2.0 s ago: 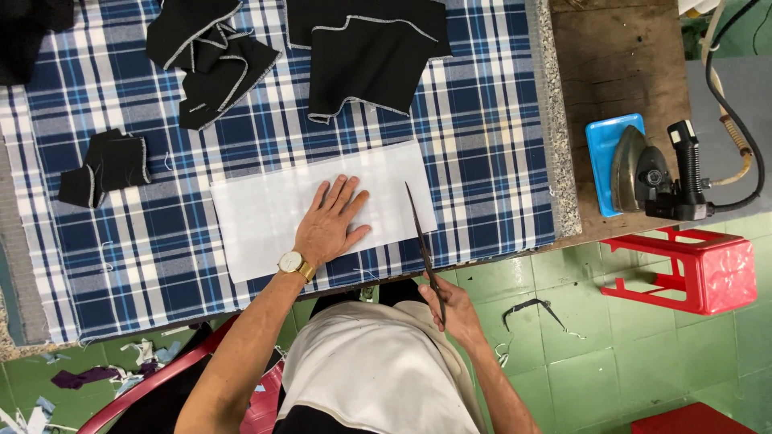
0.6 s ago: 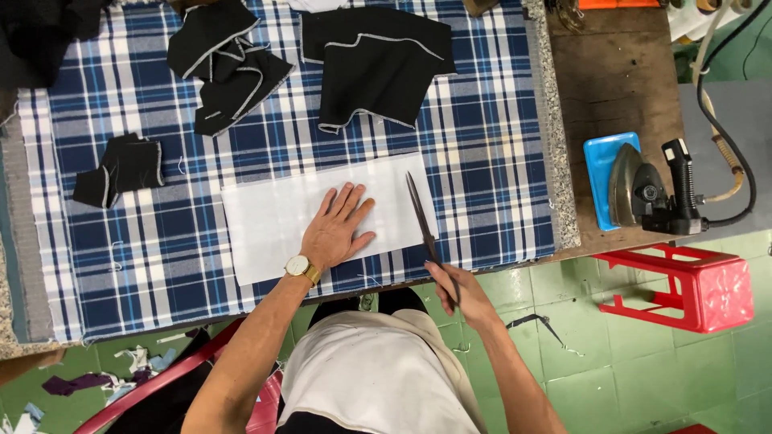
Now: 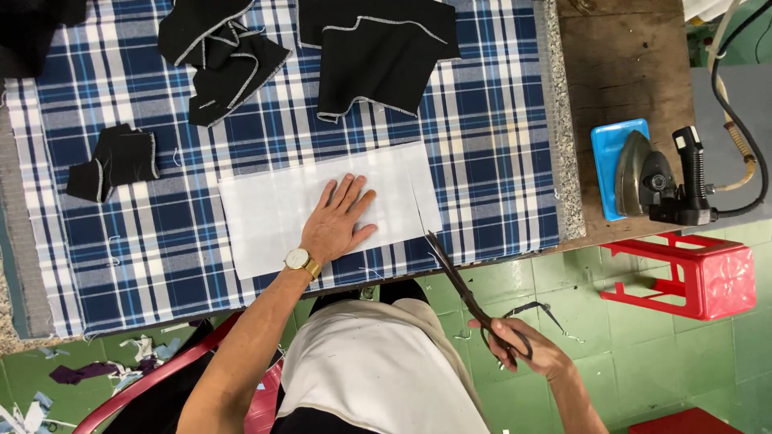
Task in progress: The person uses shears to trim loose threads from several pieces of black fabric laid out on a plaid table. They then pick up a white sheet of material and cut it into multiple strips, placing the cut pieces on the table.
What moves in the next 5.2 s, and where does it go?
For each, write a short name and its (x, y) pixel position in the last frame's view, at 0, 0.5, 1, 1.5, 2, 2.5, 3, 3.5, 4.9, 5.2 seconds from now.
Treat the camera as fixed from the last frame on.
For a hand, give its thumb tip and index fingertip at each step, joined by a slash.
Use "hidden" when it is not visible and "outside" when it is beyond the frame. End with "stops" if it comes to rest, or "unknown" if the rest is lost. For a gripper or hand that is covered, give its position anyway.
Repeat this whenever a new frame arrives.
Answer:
large metal shears: (468, 297) (437, 261) (420, 221) (419, 215) (438, 279) (434, 311) (418, 283) (419, 281) (413, 251) (410, 237)
right hand: (492, 321)/(465, 326) (441, 289)/(433, 289) (414, 247)/(413, 254) (410, 241)/(413, 245) (448, 321)/(433, 300) (442, 352)/(434, 331) (416, 320)/(418, 304) (417, 317)/(420, 301) (405, 281)/(407, 282) (403, 268)/(404, 270)

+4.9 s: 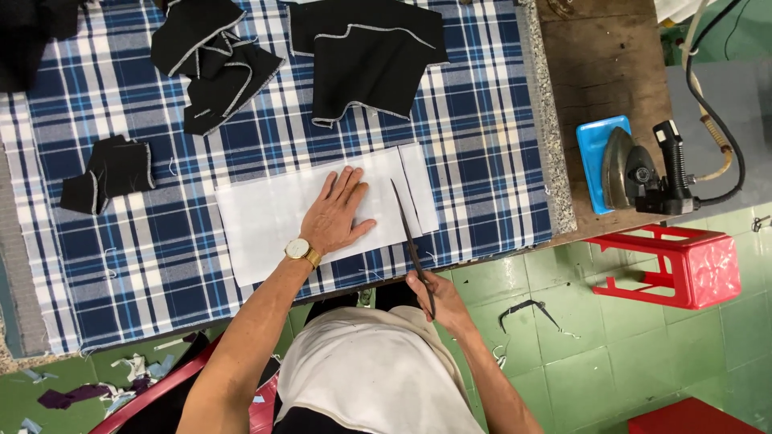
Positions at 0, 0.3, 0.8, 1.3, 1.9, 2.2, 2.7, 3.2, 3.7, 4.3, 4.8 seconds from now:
large metal shears: (413, 248) (409, 235) (406, 224) (421, 227) (435, 317) (412, 299) (402, 284) (396, 264) (395, 253) (388, 235) (423, 211)
left hand: (378, 223)/(366, 185) (378, 222)/(366, 185) (379, 223)/(366, 185) (379, 223)/(366, 186) (345, 225)/(336, 190) (346, 224)/(336, 189) (346, 224)/(336, 188) (347, 225)/(337, 189) (349, 225)/(338, 189) (348, 224)/(338, 187) (327, 220)/(308, 193)
right hand: (407, 278)/(408, 280) (404, 266)/(404, 268) (400, 249)/(401, 257) (415, 260)/(413, 260) (445, 351)/(431, 336) (413, 335)/(415, 317) (398, 315)/(401, 302) (390, 295)/(392, 294) (388, 284)/(391, 287) (381, 260)/(383, 268) (412, 241)/(415, 235)

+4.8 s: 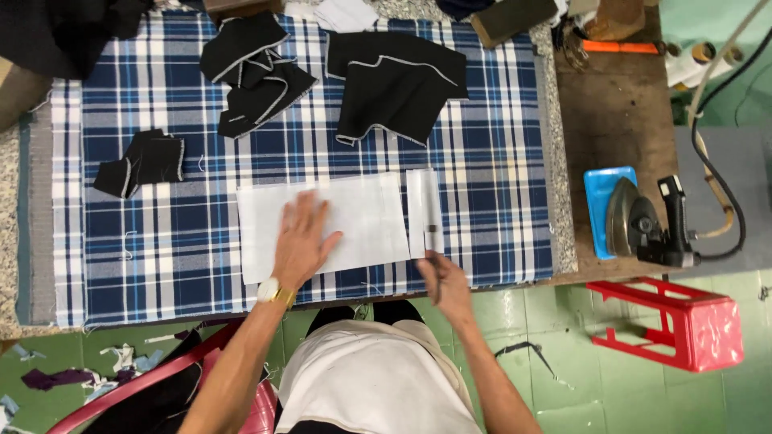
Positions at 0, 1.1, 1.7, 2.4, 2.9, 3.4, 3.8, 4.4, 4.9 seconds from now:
large metal shears: (432, 235) (498, 164) (496, 156) (493, 159) (494, 164) (492, 157) (494, 149) (499, 165) (481, 222)
white sheet of material: (321, 228) (294, 224) (286, 207) (298, 176) hidden hidden hidden hidden hidden
white strip: (433, 211) (433, 211) (433, 211) (433, 211) (433, 211) (433, 211) (433, 211) (451, 218) (385, 198)
left hand: (340, 232)/(326, 204) (327, 248)/(305, 239) (260, 221)/(258, 219) (274, 174)/(277, 169) unknown
right hand: (418, 262)/(422, 257) (496, 204)/(506, 181) (491, 186)/(500, 174) (489, 188)/(501, 176) (489, 192)/(500, 182) (486, 187)/(499, 176) (495, 181)/(501, 169) (500, 209)/(508, 181) (516, 246)/(474, 236)

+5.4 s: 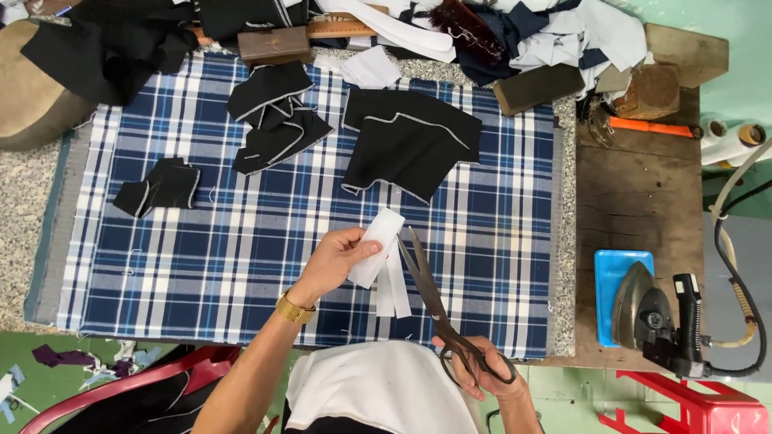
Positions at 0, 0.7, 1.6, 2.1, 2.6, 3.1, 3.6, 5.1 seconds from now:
large metal shears: (440, 318) (464, 301) (471, 305) (467, 311) (440, 319) (438, 309) (459, 304) (444, 319)
white strip: (376, 247) (357, 239) (311, 127) stops
white strip: (399, 287) (399, 287) (400, 282) (397, 244) (375, 253) (369, 259) (301, 135) (307, 151)
white strip: (385, 293) (385, 293) (385, 293) (385, 293) (385, 293) (385, 293) (385, 293) (378, 248)
left hand: (379, 247)/(384, 247) (371, 224)/(370, 224) (398, 295)/(416, 290) (399, 250)/(396, 256) (385, 245)/(388, 247) (382, 246)/(382, 253) (331, 160)/(313, 146) (386, 252)/(391, 259)
right hand: (487, 350)/(435, 340) (477, 332)/(453, 316) (480, 330)/(459, 311) (482, 343)/(455, 321) (485, 349)/(434, 338) (456, 343)/(431, 328) (473, 334)/(449, 318) (485, 348)/(437, 338)

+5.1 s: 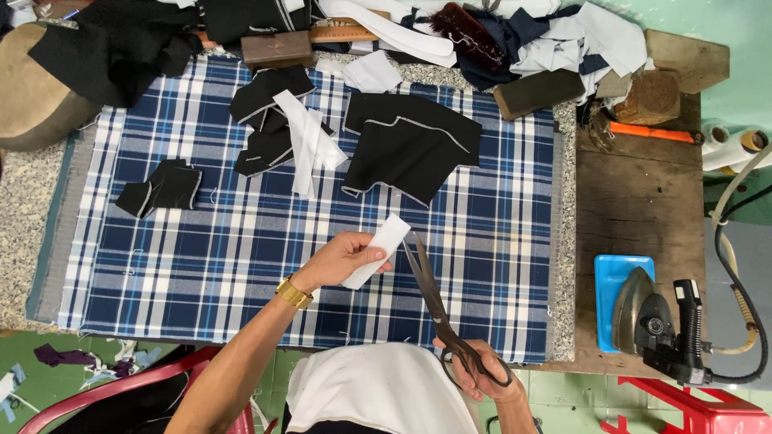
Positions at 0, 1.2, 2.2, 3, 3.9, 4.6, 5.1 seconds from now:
large metal shears: (442, 323) (506, 257) (524, 211) (523, 200) (520, 200) stops
white strip: (316, 135) (314, 130) (393, 81) stops
white strip: (306, 154) (306, 137) (379, 76) stops
white strip: (376, 251) (291, 129) (375, 79) stops
large black fabric piece with white stitching: (403, 160) (403, 160) (403, 160) (411, 173) (419, 154) stops
left hand: (384, 255)/(389, 262) (311, 133)/(292, 147) (402, 108)/(384, 101) (369, 189)/(363, 194) (401, 184)/(412, 158) (263, 202)/(250, 183) (184, 186)/(189, 182)
right hand: (483, 352)/(435, 342) (499, 291)/(512, 271) (516, 249)/(533, 226) (523, 242)/(527, 224) (519, 238)/(523, 223) stops

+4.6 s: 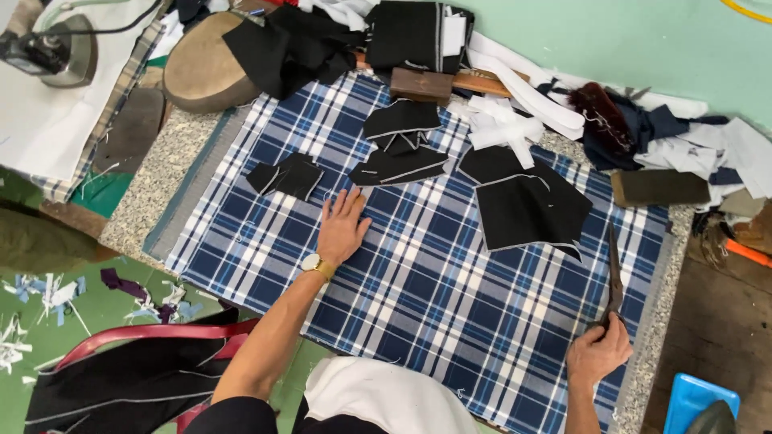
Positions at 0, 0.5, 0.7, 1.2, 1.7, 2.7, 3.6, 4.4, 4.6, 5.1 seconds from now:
small black rectangular fabric piece: (299, 176) (299, 167) (302, 170) (300, 175) (478, 310) (484, 356) (475, 360) stops
left hand: (369, 215)/(362, 195) (306, 181)/(311, 179) (334, 185)/(332, 179) (301, 192)/(308, 189) (468, 300)/(482, 295) (462, 338)/(476, 330) (436, 362)/(446, 346) (303, 176)/(299, 174) (324, 157)/(320, 150) (382, 125)/(379, 129)
right hand: (606, 324)/(611, 313) (603, 324)/(611, 310) (603, 324)/(612, 310) (596, 328)/(612, 319) (467, 321)/(488, 291) (510, 376)/(512, 360) (501, 380)/(506, 367) (528, 337)/(535, 326) stops

